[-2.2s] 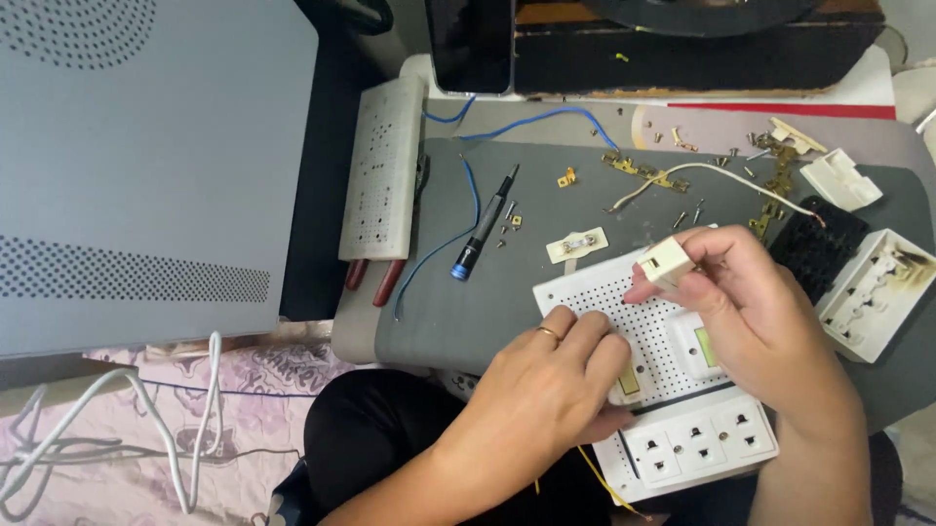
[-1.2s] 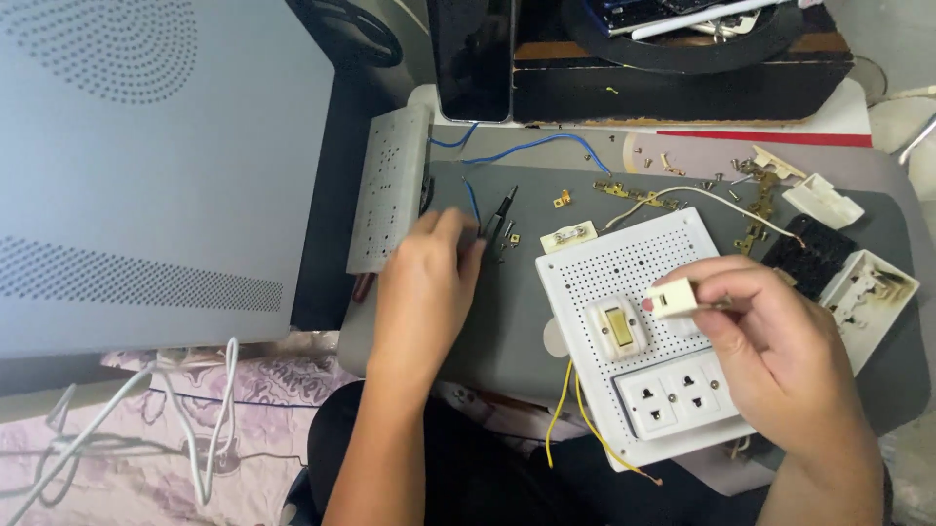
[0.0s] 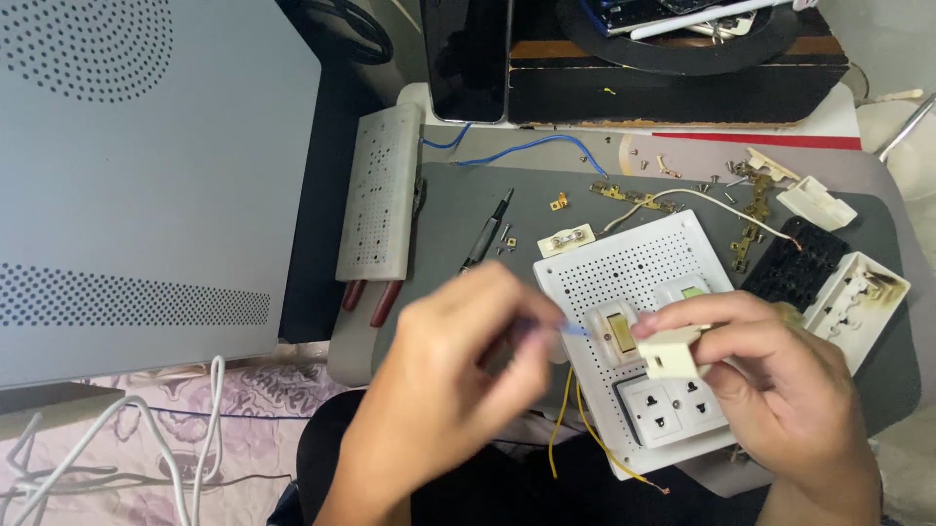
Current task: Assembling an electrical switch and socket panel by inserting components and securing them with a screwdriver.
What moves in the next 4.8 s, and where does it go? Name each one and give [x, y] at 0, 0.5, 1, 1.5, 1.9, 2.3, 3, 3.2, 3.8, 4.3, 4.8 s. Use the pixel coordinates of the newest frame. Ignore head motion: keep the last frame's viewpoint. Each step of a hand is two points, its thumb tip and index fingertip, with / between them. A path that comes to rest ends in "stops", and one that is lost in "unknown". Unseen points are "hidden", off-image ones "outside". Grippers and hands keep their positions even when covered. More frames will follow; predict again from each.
cream fuse holder with brass terminals: [671, 354] [678, 359] [672, 365] [674, 359] [682, 374] [686, 379] [684, 376] [687, 370] [685, 364] [675, 367] [674, 375]
short blue wire: [563, 329] [577, 359] [621, 375] [645, 367] [636, 361] [637, 367] [626, 359] [600, 350] hidden hidden hidden
left hand: [543, 331]/[546, 331] [606, 364]/[598, 358] [624, 377]/[618, 367] [630, 365]/[615, 366] [623, 360]/[610, 353] [631, 367]/[618, 355] [617, 361]/[616, 357] [599, 352]/[612, 352] [562, 335]/[618, 338] [615, 382]/[598, 352] [598, 367]/[584, 332]
right hand: [708, 364]/[697, 365] [721, 379]/[697, 372] [714, 379]/[698, 374] [721, 381]/[702, 368] [698, 393]/[694, 386] [698, 400]/[704, 397] [702, 407]/[701, 389] [711, 398]/[703, 379] [711, 389]/[707, 375] [705, 393]/[697, 378] [700, 400]/[695, 382]

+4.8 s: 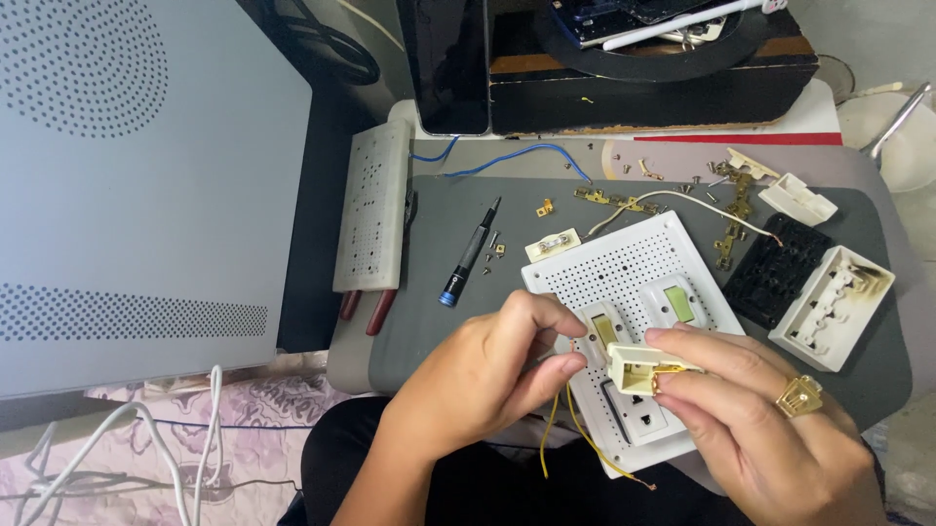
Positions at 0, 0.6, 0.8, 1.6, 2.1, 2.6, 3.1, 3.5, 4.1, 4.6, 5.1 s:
cream fuse holder with brass terminals: [643, 370] [647, 371] [648, 365] [651, 345] [651, 345] [654, 345] [650, 346] [651, 350] [659, 355] [670, 370] [654, 353]
short blue wire: hidden [561, 338] [586, 338] [600, 331] [609, 335] [612, 341] [569, 368] [574, 373] [598, 368] [619, 385] [612, 364]
left hand: [575, 365]/[563, 332] [564, 359]/[581, 331] [569, 347]/[574, 331] [597, 346]/[581, 339] [605, 343]/[589, 346] [609, 347]/[608, 347] [609, 347]/[595, 348] [615, 353]/[603, 354] [628, 373]/[633, 324] [630, 404]/[653, 345] [620, 394]/[632, 324]
right hand: [668, 393]/[663, 376] [675, 397]/[673, 375] [667, 396]/[664, 373] [667, 378]/[667, 358] [670, 369]/[657, 354] [677, 369]/[655, 347] [658, 369]/[654, 349] [677, 378]/[664, 355] [682, 382]/[667, 352] [703, 375]/[671, 361] [684, 388]/[664, 359]

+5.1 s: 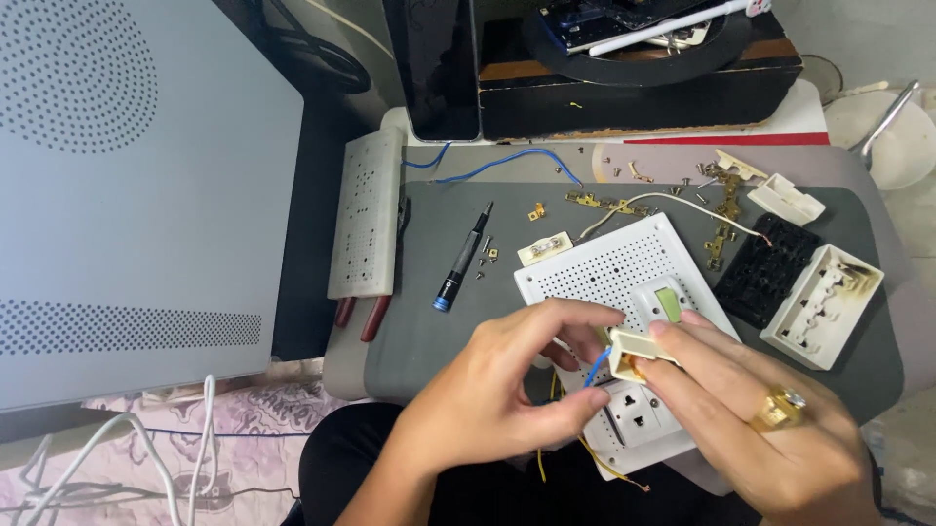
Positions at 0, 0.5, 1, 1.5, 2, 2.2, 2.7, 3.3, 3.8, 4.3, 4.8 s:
cream fuse holder with brass terminals: [638, 355] [618, 325] [596, 328] [595, 333] [592, 336] [588, 338] stops
short blue wire: [597, 367] [566, 367] [547, 367] [545, 370] stops
black screwdriver with blue cap: [464, 259] [464, 259] [464, 237] [452, 241] [412, 254] [454, 263] [430, 238] [427, 236] [426, 249] [481, 280] [488, 283]
small metal screw: [480, 276] [480, 276] [480, 276] [480, 276] [480, 276] [480, 276] [480, 276] [477, 275] [516, 300] hidden hidden
left hand: [605, 396]/[616, 327] [444, 254]/[451, 248] [459, 257]/[463, 250] [436, 264]/[440, 252] [406, 238]/[380, 208] [492, 270]/[476, 222] [457, 243]/[407, 188] [451, 240]/[402, 179] [437, 245]/[369, 183] [509, 295]/[441, 223] [518, 304]/[454, 234]
right hand: [667, 389]/[648, 361] [634, 349]/[621, 338] [618, 339]/[600, 333] [612, 350]/[601, 339] [605, 350]/[601, 340] [599, 353]/[595, 346] [603, 351]/[598, 344] [597, 350]/[589, 342] stops

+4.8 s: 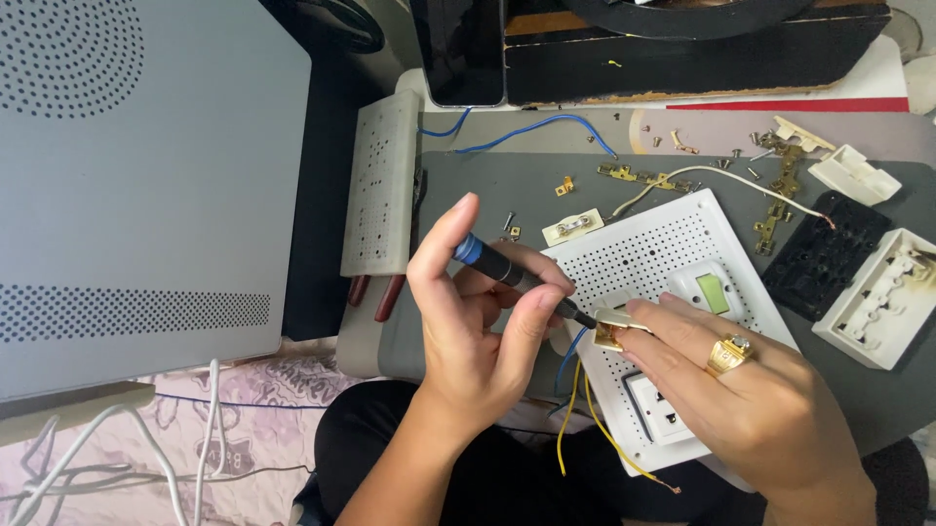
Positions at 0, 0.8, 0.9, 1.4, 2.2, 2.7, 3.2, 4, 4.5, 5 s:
black screwdriver with blue cap: [522, 279] [521, 282] [519, 277] [525, 279] [545, 311] [489, 276] [482, 226] [451, 249] [548, 351] [574, 408]
left hand: [546, 291]/[476, 211] [540, 290]/[474, 211] [537, 285]/[474, 206] [530, 283]/[481, 201] [561, 321]/[520, 266] [499, 274]/[408, 185] [501, 222]/[482, 235] [457, 243]/[455, 240] [596, 378]/[564, 330] [606, 379]/[599, 365]

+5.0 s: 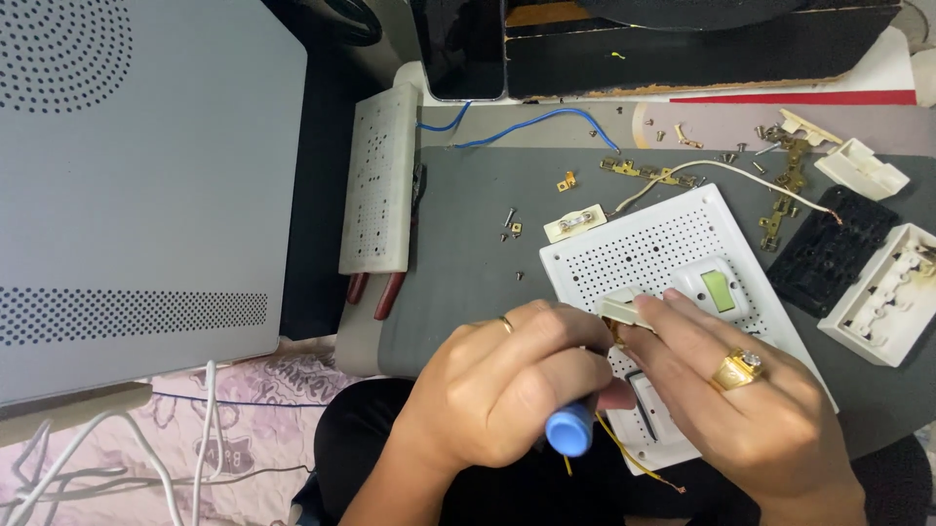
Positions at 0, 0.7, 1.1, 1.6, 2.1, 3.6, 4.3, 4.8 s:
cream fuse holder with brass terminals: [623, 314] [624, 327] [623, 332] [625, 331] [628, 329] [634, 330] [632, 328] [623, 316]
short blue wire: hidden [578, 354] [574, 357] [598, 326] [601, 323] [605, 325] [598, 326] [597, 313]
black screwdriver with blue cap: [579, 409] [465, 353] [449, 283] [548, 307] [553, 312] [555, 310] [548, 310] [560, 293]
left hand: [611, 379]/[605, 365] [492, 382]/[450, 333] [476, 295]/[490, 286] [595, 348]/[583, 347] [604, 341]/[560, 348] [610, 345]/[579, 324] [587, 338]/[563, 335] [598, 327]/[563, 325]
right hand: [643, 345]/[634, 339] [639, 354]/[633, 345] [635, 360]/[634, 345] [638, 359]/[635, 340] [640, 357]/[646, 337] [652, 363]/[651, 344] [647, 361]/[645, 339] [628, 345]/[633, 323]

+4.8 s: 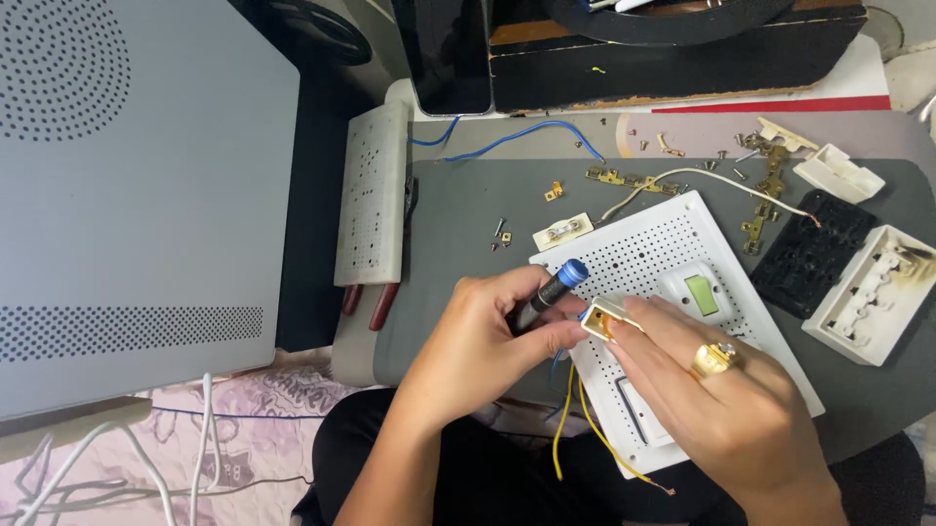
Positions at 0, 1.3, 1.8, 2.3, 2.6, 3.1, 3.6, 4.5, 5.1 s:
cream fuse holder with brass terminals: [605, 320] [617, 402] [613, 411] [616, 399] [620, 393] [624, 370] [626, 364] [626, 366] [623, 346]
short blue wire: [581, 317] [585, 388] [585, 387] [585, 387] [587, 383] [589, 367] [589, 365] [589, 361] [589, 343]
black screwdriver with blue cap: [544, 298] [542, 367] [538, 376] [535, 364] [534, 355] [529, 348] [544, 352] [540, 335] [546, 327]
left hand: [582, 330]/[548, 330] [593, 423]/[599, 377] [582, 400]/[599, 381] [583, 413]/[601, 372] [580, 415]/[596, 363] [584, 381]/[571, 362] [589, 365]/[578, 354] [594, 383]/[587, 338] [584, 355]/[578, 329]
right hand: [611, 348]/[615, 326] [632, 428]/[634, 411] [638, 442]/[618, 417] [633, 422]/[627, 404] [644, 414]/[633, 399] [650, 395]/[636, 378] [655, 394]/[635, 375] [644, 398]/[641, 376] [635, 378]/[635, 355]

